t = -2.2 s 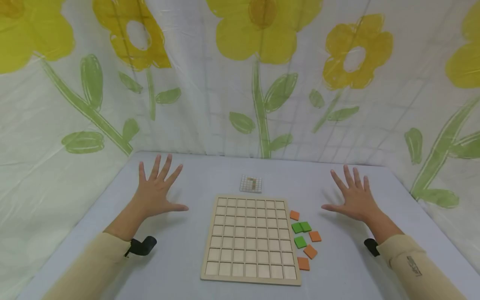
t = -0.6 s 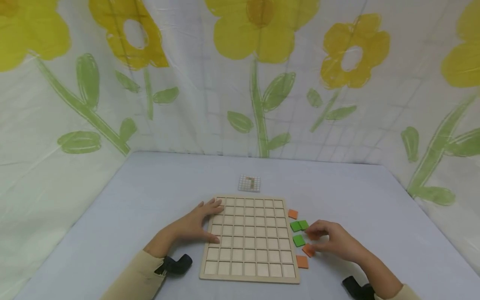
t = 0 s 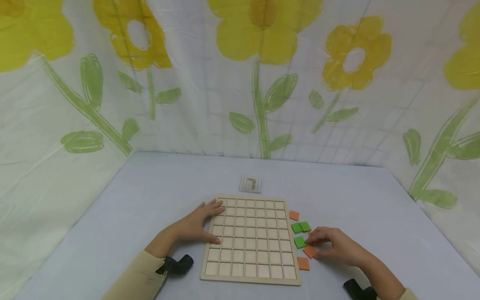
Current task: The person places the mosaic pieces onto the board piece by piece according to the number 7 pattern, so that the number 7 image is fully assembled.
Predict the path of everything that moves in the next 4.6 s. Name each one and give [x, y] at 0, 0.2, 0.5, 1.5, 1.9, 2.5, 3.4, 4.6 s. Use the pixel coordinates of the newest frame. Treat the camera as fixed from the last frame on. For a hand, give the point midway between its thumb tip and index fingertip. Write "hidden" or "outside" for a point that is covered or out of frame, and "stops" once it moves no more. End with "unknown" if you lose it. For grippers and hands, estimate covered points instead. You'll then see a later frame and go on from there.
orange square mosaic tile: [310, 252] [309, 252] [309, 252] [304, 243] [281, 226] [249, 213] [240, 211] [241, 211]
right hand: [305, 250] [304, 251] [304, 252] [301, 244] [279, 227] [246, 213] [237, 212] [242, 207]

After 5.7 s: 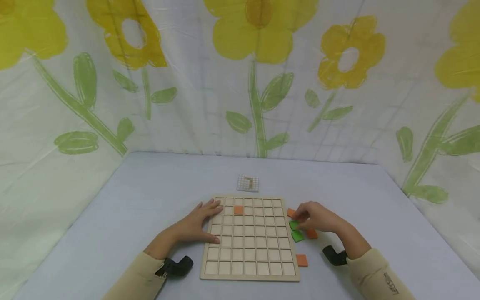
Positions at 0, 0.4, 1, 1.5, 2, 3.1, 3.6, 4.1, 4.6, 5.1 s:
green square mosaic tile: hidden hidden [303, 224] [304, 222] [295, 215] [250, 208] stops
right hand: [291, 225] [294, 227] [301, 224] [302, 225] [293, 216] [248, 210] stops

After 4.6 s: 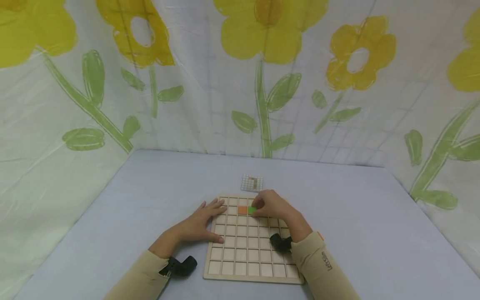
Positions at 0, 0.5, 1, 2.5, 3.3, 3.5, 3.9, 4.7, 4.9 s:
orange square mosaic tile: [320, 236] [320, 236] [320, 236] [320, 236] [318, 240] [318, 240] [317, 235] [288, 216] [281, 213]
right hand: [249, 212] [249, 211] [255, 210] [310, 237] [314, 241] [315, 241] [314, 238] [286, 217] [278, 214]

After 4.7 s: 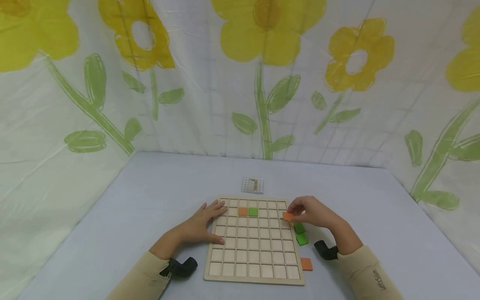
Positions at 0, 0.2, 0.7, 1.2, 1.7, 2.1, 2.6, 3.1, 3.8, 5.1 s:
orange square mosaic tile: [288, 217] [282, 214] [267, 210] [263, 211] stops
right hand: [287, 218] [279, 215] [265, 210] [261, 213] [260, 214] [261, 214] [261, 214] [263, 209] [286, 221] [300, 241]

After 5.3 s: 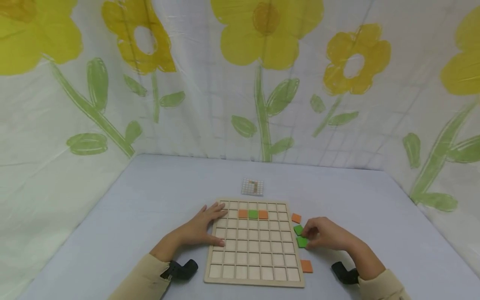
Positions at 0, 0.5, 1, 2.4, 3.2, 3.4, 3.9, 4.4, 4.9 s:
green square mosaic tile: [302, 242] [301, 234] [285, 226] [263, 224] stops
right hand: [300, 243] [300, 235] [284, 228] [262, 225] [275, 222] [280, 225] [292, 239] [301, 255] [301, 262]

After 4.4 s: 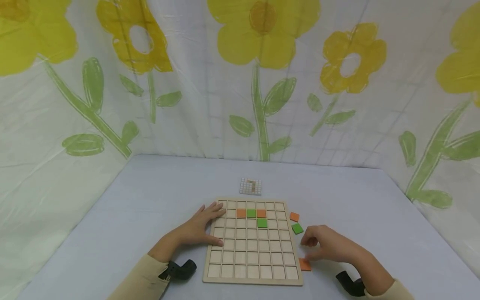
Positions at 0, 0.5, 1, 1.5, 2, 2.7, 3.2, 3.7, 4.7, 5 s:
orange square mosaic tile: [305, 265] [305, 265] [303, 262] [301, 251] [284, 237] [265, 232] stops
right hand: [299, 253] [299, 260] [301, 263] [299, 252] [279, 239] [261, 234] stops

